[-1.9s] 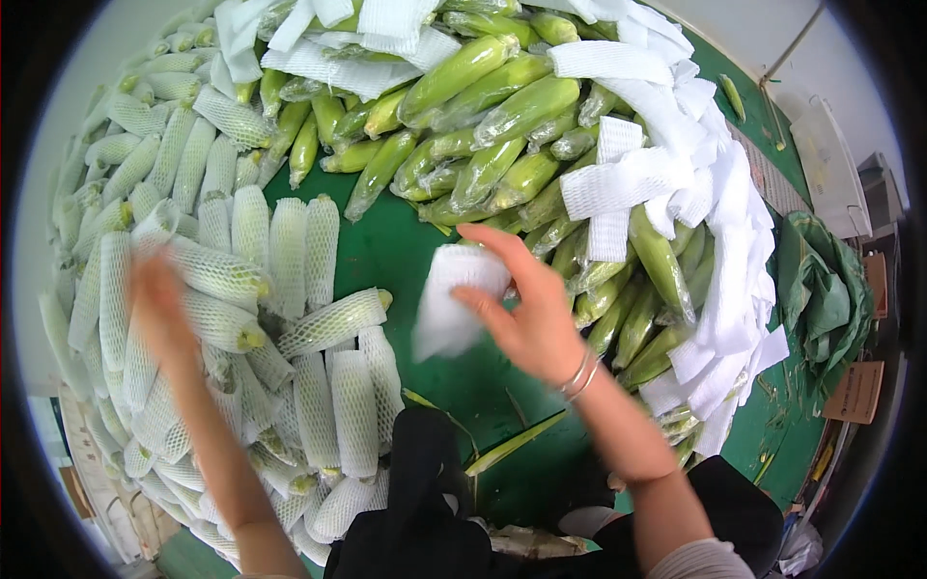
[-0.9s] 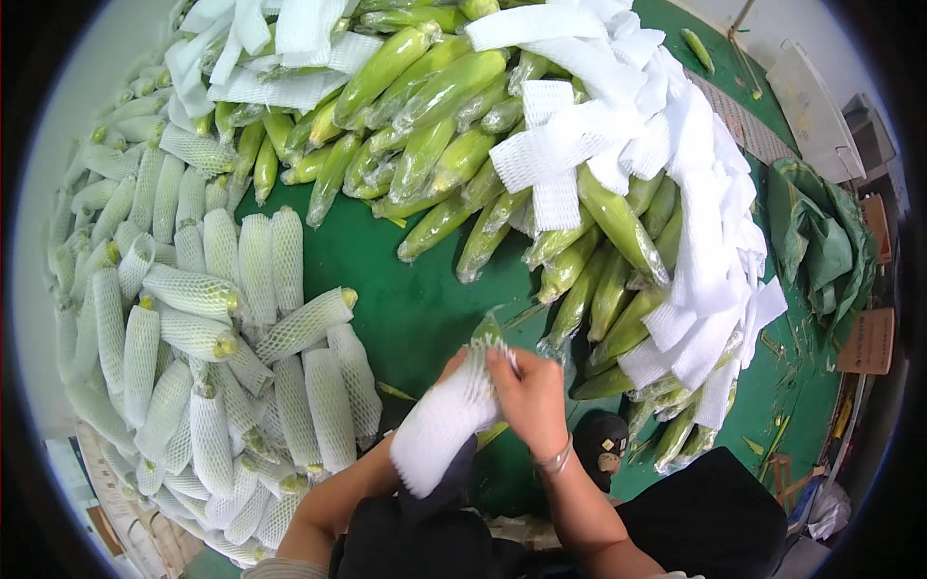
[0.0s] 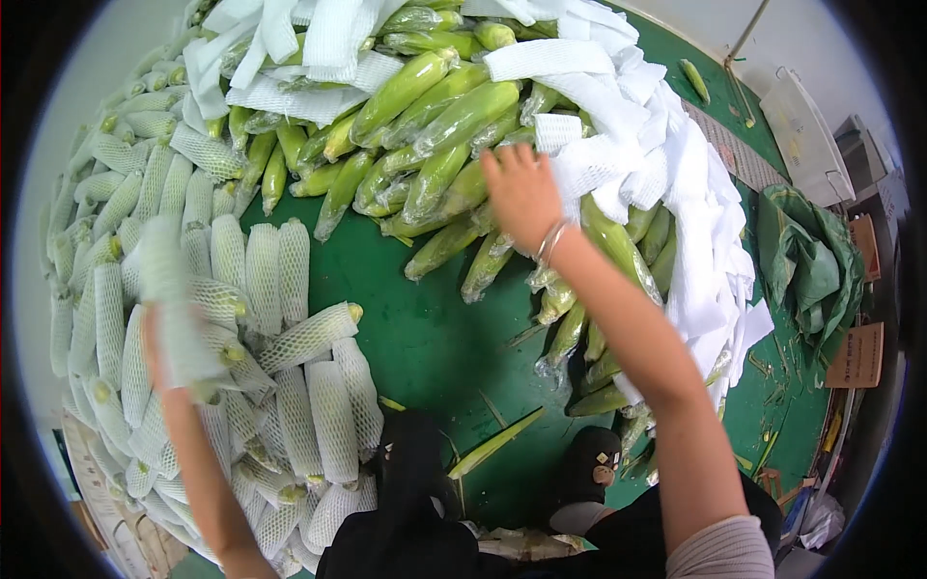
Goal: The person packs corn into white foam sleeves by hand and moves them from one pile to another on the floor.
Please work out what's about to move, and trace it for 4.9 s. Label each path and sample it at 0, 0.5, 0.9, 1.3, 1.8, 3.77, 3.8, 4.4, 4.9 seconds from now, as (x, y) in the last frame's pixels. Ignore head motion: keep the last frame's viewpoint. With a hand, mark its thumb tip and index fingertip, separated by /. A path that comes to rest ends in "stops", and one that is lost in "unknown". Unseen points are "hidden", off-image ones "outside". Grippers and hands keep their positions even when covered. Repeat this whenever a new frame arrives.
white foam sleeve: (579, 168) (488, 384) (502, 404) (487, 445) (460, 394) (413, 361) (398, 369) (368, 464) (357, 459)
plastic-wrapped corn cob: hidden (466, 175) (502, 219) (476, 345) (476, 345) (412, 363) (392, 374) (325, 500) (329, 494)
left hand: (155, 321)/(166, 304) (479, 198)/(461, 172) (508, 263)/(472, 240) (485, 391)/(484, 379) (453, 360)/(439, 355) (411, 377)/(424, 356) (396, 397)/(408, 369) (376, 484)/(404, 446) (359, 506)/(366, 454)
right hand: (502, 189)/(496, 158) (481, 352)/(484, 333) (523, 350)/(516, 337) (495, 399)/(493, 391) (482, 370)/(484, 365) (464, 382)/(467, 386) (449, 399)/(459, 397) (409, 408)/(409, 389) (412, 366)/(409, 364)

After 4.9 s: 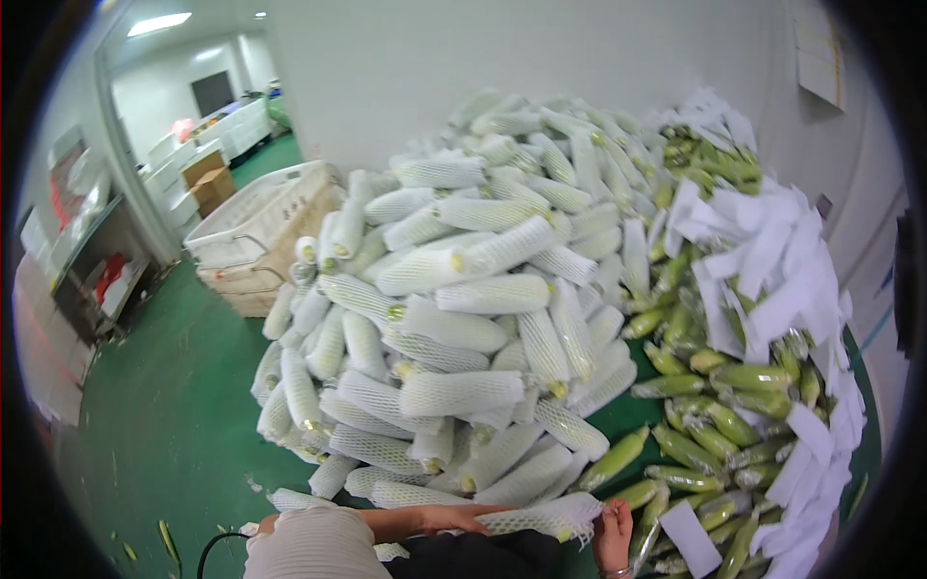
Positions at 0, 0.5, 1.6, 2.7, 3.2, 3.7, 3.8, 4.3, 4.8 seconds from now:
white foam sleeve: (539, 520) (456, 357) hidden hidden hidden hidden hidden hidden hidden
plastic-wrapped corn cob: (542, 523) (450, 359) hidden hidden hidden hidden hidden hidden hidden
white foam sleeve: (690, 538) (690, 538) (632, 573) (624, 572) (606, 364) hidden hidden hidden hidden
plastic-wrapped corn cob: (647, 528) (647, 528) (647, 528) outside (585, 357) hidden hidden hidden hidden
white foam sleeve: hidden hidden hidden hidden (798, 559) (622, 537) (604, 535) (574, 522) (605, 539)
plastic-wrapped corn cob: (653, 509) (653, 509) (653, 509) (653, 509) (653, 509) (653, 509) (653, 509) (653, 509) (617, 539)
left hand: (491, 535)/(517, 517) (409, 411)/(409, 381) (633, 545)/(631, 546) (662, 533)/(645, 535) (581, 329)/(604, 350) (643, 492)/(649, 498) (632, 503)/(631, 506) (601, 514)/(583, 523) (608, 510)/(604, 520)
right hand: (604, 515)/(603, 512) (604, 500)/(614, 482) (651, 568)/(646, 565) (639, 567)/(636, 561) unknown

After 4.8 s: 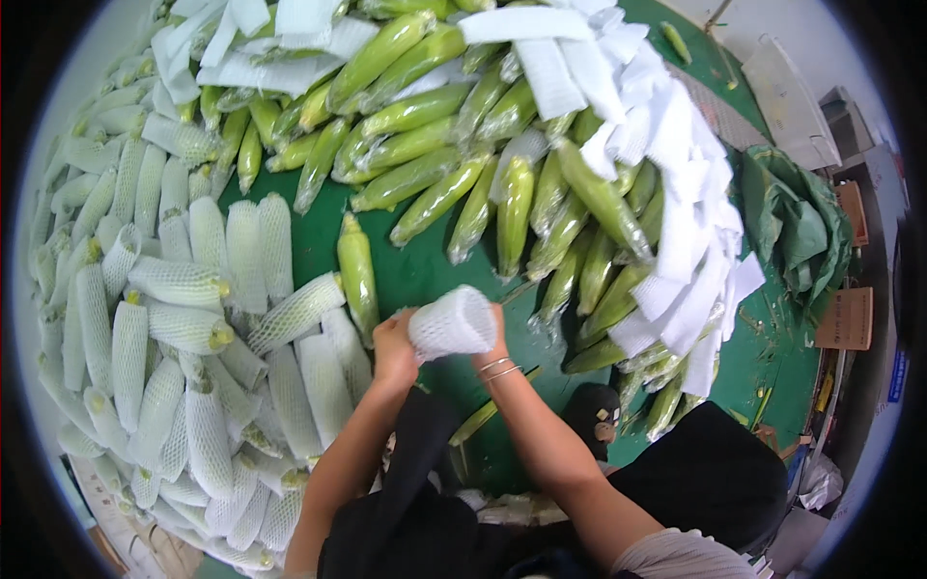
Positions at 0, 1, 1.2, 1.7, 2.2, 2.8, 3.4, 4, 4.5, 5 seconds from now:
white foam sleeve: (452, 324) (84, 311) hidden hidden hidden hidden hidden hidden hidden hidden
plastic-wrapped corn cob: (449, 327) (84, 311) hidden hidden hidden hidden hidden hidden hidden hidden
white foam sleeve: hidden (647, 229) (511, 343) (397, 290) (418, 333) (408, 333) (281, 327) hidden hidden hidden
plastic-wrapped corn cob: (356, 275) (356, 275) (356, 275) (356, 275) (356, 275) (404, 308) (282, 316) hidden hidden hidden
white foam sleeve: hidden hidden hidden hidden hidden hidden hidden (415, 282) (464, 160) (539, 303)
plastic-wrapped corn cob: (513, 214) (513, 214) (513, 214) (513, 214) (513, 214) (513, 214) (513, 214) (513, 214) (513, 214) (535, 344)
left hand: (414, 308)/(426, 315) (73, 326)/(76, 308) (390, 300)/(398, 277) (361, 254)/(364, 249) (394, 301)/(376, 307) (383, 294)/(398, 300) (253, 333)/(268, 315) (414, 215)/(418, 194) (494, 159)/(477, 144) (520, 277)/(512, 280)
right hand: (458, 304)/(458, 316) (654, 205)/(663, 204) (500, 303)/(495, 268) (364, 262)/(364, 256) (394, 334)/(398, 331) (417, 275)/(421, 286) (461, 284)/(442, 256) (456, 228)/(465, 198) (506, 157)/(513, 166) (554, 301)/(546, 307)

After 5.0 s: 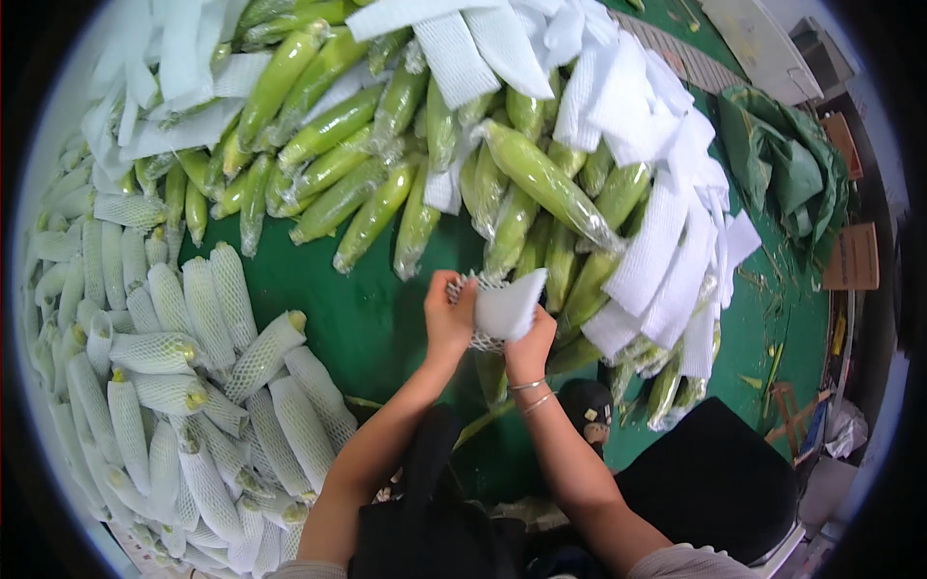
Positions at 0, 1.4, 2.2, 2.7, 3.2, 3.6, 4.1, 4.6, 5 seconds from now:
white foam sleeve: (500, 308) (76, 394) hidden hidden hidden hidden hidden hidden hidden
plastic-wrapped corn cob: (491, 362) (77, 393) hidden hidden hidden hidden hidden hidden hidden
white foam sleeve: hidden (659, 225) (525, 281) (598, 277) (428, 386) (387, 232) (479, 372) (487, 358) (242, 361)
plastic-wrapped corn cob: (547, 184) (547, 184) (547, 184) (547, 184) (390, 354) (381, 276) (437, 356) (494, 363) (241, 349)
left hand: (473, 284)/(466, 288) (78, 443)/(81, 420) (552, 213)/(561, 213) (578, 222)/(584, 232) (377, 364)/(420, 358) (334, 221)/(359, 243) (421, 326)/(420, 339) (437, 330)/(434, 340) (243, 361)/(235, 355)
right hand: (516, 304)/(509, 311) (609, 279)/(603, 276) (575, 226)/(573, 235) (592, 221)/(598, 219) (414, 373)/(417, 364) (375, 217)/(385, 225) (453, 316)/(454, 335) (491, 338)/(486, 341) (376, 303)/(381, 282)

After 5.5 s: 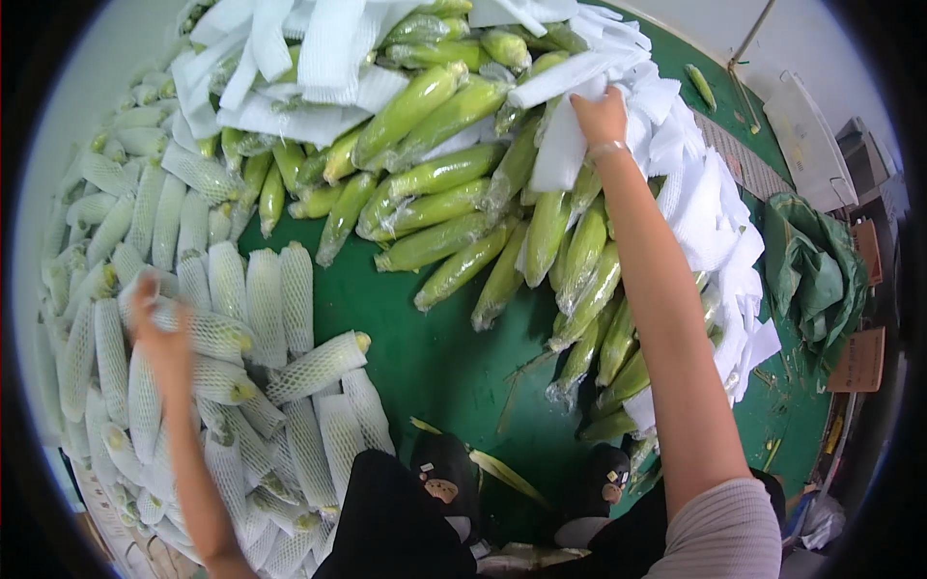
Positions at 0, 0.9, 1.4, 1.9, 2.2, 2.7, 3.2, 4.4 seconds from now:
white foam sleeve: (561, 145) (505, 319) (523, 355) (509, 353) (506, 308) (162, 335) (93, 347) (93, 347)
plastic-wrapped corn cob: (501, 281) (501, 281) (487, 345) (505, 362) (504, 302) (162, 335) (93, 347) (93, 347)
white foam sleeve: (559, 78) (559, 78) (559, 78) (559, 78) (559, 78) (574, 92) (418, 334) (509, 319)
plastic-wrapped corn cob: (545, 236) (545, 236) (545, 236) (545, 236) (545, 236) (545, 236) (545, 236) (501, 334)
left hand: (172, 305)/(149, 277) (508, 298)/(493, 307) (476, 309)/(485, 319) (493, 304)/(491, 326) (480, 302)/(469, 313) (142, 366)/(166, 333) (414, 283)/(420, 264) (466, 317)/(473, 342)
right hand: (570, 100)/(610, 87) (501, 319)/(496, 324) (515, 308)/(516, 323) (537, 329)/(525, 333) (517, 324)/(512, 328) (532, 125)/(526, 90) (449, 271)/(445, 259) (513, 328)/(504, 339)

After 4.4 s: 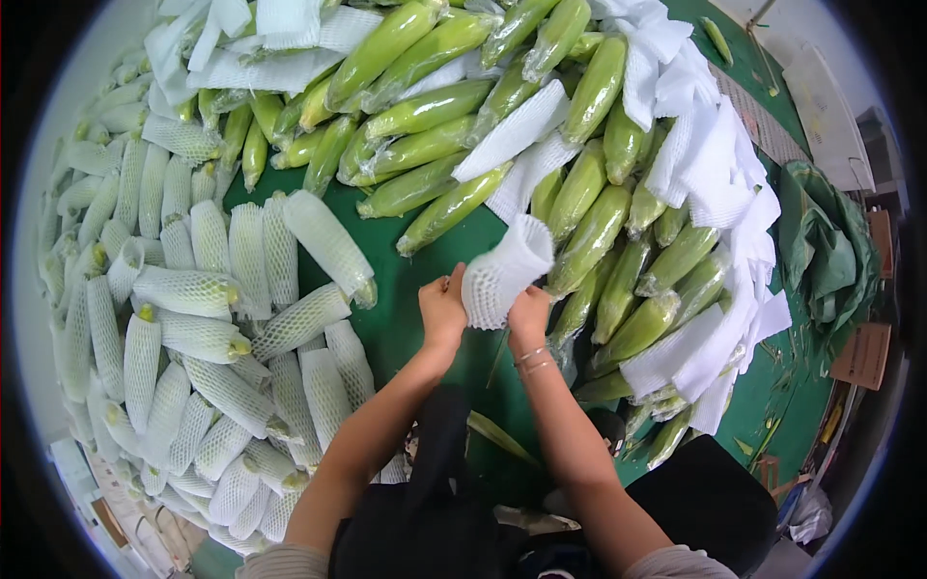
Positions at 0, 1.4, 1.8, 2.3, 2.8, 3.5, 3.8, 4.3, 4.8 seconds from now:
white foam sleeve: (327, 243) (311, 268) (327, 340) (319, 328) stops
plastic-wrapped corn cob: (332, 249) (317, 272) (332, 344) (323, 332) stops
white foam sleeve: (505, 271) (303, 213) (312, 278) (332, 289) stops
plastic-wrapped corn cob: (495, 287) (307, 216) (316, 280) (335, 292) stops
white foam sleeve: (510, 130) (498, 120) (402, 349) (459, 269) (449, 357) (410, 273) (479, 258) (466, 388) (278, 389)
plastic-wrapped corn cob: (452, 208) (452, 208) (452, 208) (452, 208) (459, 258) (430, 286) (466, 301) (469, 404) (282, 379)
left hand: (458, 268)/(466, 294) (368, 232)/(362, 216) (373, 320)/(364, 310) (417, 216)/(416, 220) (462, 291)/(469, 317) (437, 243)/(448, 254) (451, 244)/(462, 253) (449, 334)/(441, 353) (288, 441)/(263, 371)
right hand: (510, 280)/(500, 291) (477, 165)/(458, 140) (457, 285)/(460, 259) (451, 226)/(450, 225) (485, 301)/(495, 320) (473, 242)/(463, 250) (498, 235)/(488, 249) (481, 348)/(479, 365) (488, 216)/(486, 202)

